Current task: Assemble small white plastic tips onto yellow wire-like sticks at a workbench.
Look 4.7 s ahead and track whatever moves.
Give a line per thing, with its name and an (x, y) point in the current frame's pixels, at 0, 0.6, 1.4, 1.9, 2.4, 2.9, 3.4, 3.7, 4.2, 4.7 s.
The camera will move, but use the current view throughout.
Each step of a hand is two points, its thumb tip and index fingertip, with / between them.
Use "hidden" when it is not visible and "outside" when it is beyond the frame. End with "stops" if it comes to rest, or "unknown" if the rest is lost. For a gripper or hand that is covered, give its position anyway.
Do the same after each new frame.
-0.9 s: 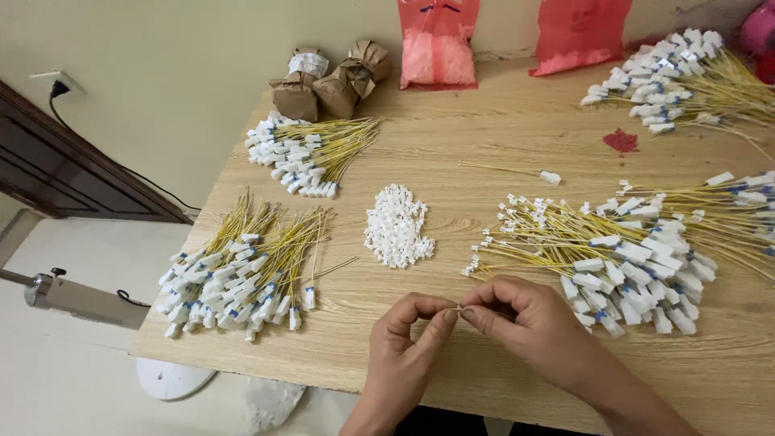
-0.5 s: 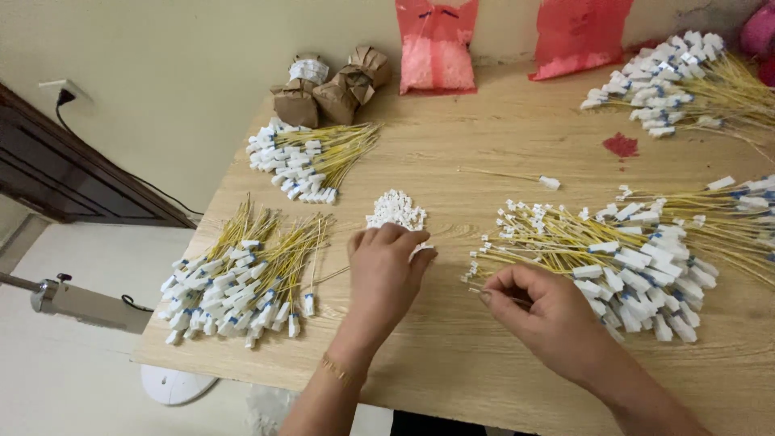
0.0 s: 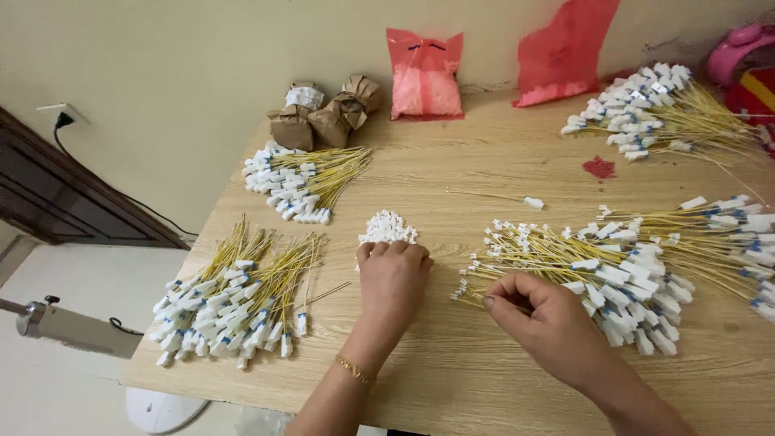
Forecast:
yellow wire with white connector: (487, 300) (511, 309) (513, 316) (505, 308) (514, 332) stops
yellow wire with white connector: (500, 196) (500, 196) (500, 196) (500, 196) (503, 197) (500, 222) (495, 266) (489, 270) (466, 268) (465, 277)
left hand: (427, 260)/(424, 259) (455, 307)/(463, 300) (461, 314)/(471, 308) (465, 311)/(474, 306) (491, 305)/(494, 297) (461, 265)/(451, 237) (463, 275)/(469, 279) (454, 280)/(462, 284) (458, 282)/(465, 277) (454, 286)/(459, 288)
right hand: (494, 308)/(489, 313) (493, 314)/(487, 319) (494, 326)/(498, 333) (484, 315)/(491, 320) (520, 212)/(528, 208) (503, 211)/(510, 206) (530, 268)/(533, 260) (492, 286)/(487, 265) (482, 275)/(472, 273) (478, 287)/(470, 287)

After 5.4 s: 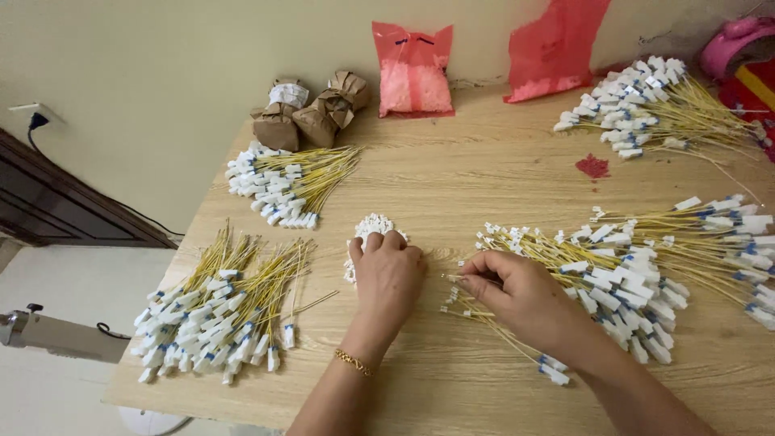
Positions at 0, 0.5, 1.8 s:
left hand: (423, 258)/(416, 258) (438, 261)/(442, 251) (451, 279)/(456, 270)
right hand: (469, 288)/(464, 287) (472, 272)/(472, 276) (478, 275)/(470, 278)

